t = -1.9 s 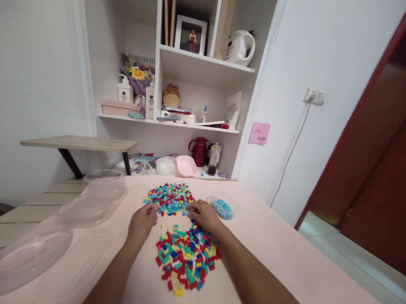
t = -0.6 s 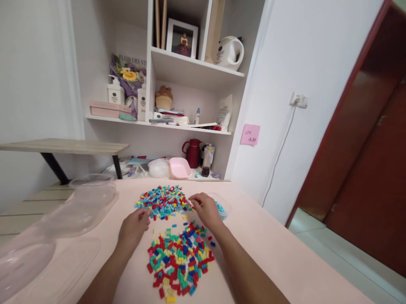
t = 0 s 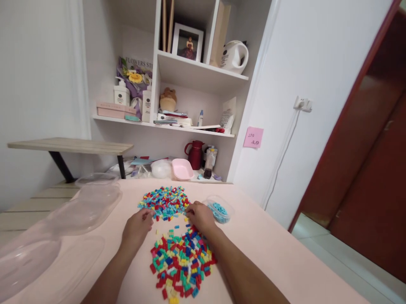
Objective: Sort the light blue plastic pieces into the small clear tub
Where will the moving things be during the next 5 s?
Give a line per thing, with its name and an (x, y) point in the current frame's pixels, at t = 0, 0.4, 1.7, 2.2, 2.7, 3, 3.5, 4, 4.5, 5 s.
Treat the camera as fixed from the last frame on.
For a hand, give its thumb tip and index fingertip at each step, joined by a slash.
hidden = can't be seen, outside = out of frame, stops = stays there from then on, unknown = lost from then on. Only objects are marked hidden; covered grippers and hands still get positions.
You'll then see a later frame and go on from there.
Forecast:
small clear tub: (219, 209) (219, 209) (206, 190) (201, 189) stops
pile of red, green, yellow and dark blue pieces: (183, 262) (183, 262) (183, 262) (183, 262) (183, 262) (184, 253) (199, 241) (195, 242) (194, 251) (207, 255)
left hand: (154, 214)/(155, 217) (155, 213)/(155, 217) (154, 207)/(154, 208) (151, 194)/(154, 201) unknown
right hand: (190, 213)/(186, 213) (218, 194)/(215, 190) (213, 202)/(212, 191) (228, 222)/(227, 211) stops

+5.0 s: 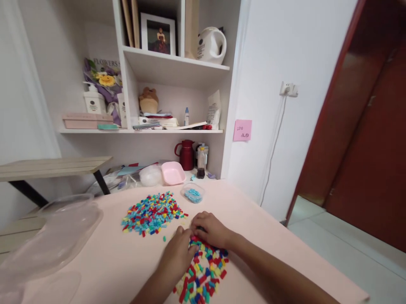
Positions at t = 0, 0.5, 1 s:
pile of red, green, yellow and dark blue pieces: (202, 270) (207, 271) (215, 251)
left hand: (193, 246)/(194, 240) (179, 225)/(185, 225) (125, 283)/(136, 269)
right hand: (196, 234)/(193, 235) (216, 231)/(207, 227) outside/(159, 303)

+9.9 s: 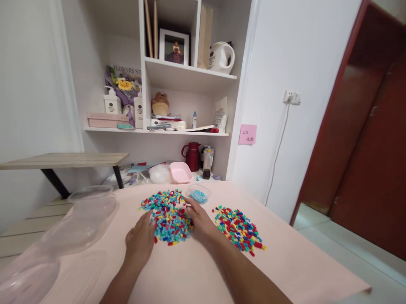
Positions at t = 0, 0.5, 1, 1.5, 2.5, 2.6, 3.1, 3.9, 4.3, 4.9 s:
small clear tub: (199, 194) (199, 194) (199, 195) (198, 196) (197, 204) stops
left hand: (152, 223)/(153, 213) (161, 227)/(169, 228) (146, 220)/(152, 218) (146, 221)/(152, 220) (145, 222)/(150, 219) (144, 223)/(150, 220) (144, 223)/(150, 221) (144, 223)/(150, 221) (145, 223)/(151, 221) (146, 220)/(151, 221)

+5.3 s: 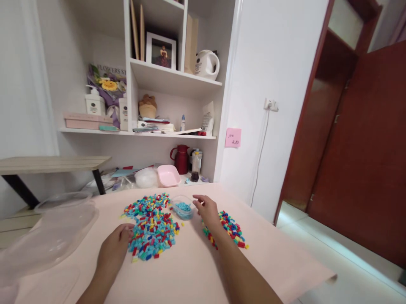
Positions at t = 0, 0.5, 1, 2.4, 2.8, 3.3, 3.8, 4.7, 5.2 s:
right hand: (195, 200)/(193, 198) (180, 215)/(182, 226) (177, 248)/(174, 241) (176, 243)/(168, 240) (178, 233)/(174, 234) (194, 203)/(192, 200) (176, 246)/(174, 245) (188, 205)/(187, 201) (164, 241)/(161, 233)

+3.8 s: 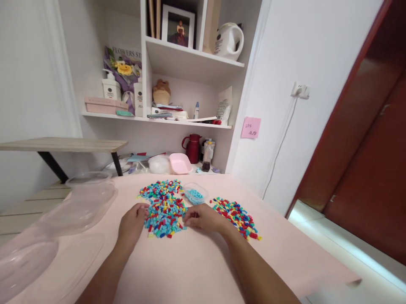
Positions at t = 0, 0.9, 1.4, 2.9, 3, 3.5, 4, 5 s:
right hand: (188, 227)/(186, 226) (200, 191)/(199, 188) (177, 222)/(174, 214) (194, 223)/(188, 224) (195, 220)/(188, 221) (186, 225)/(181, 222) (195, 198)/(192, 198) (186, 224)/(181, 224)

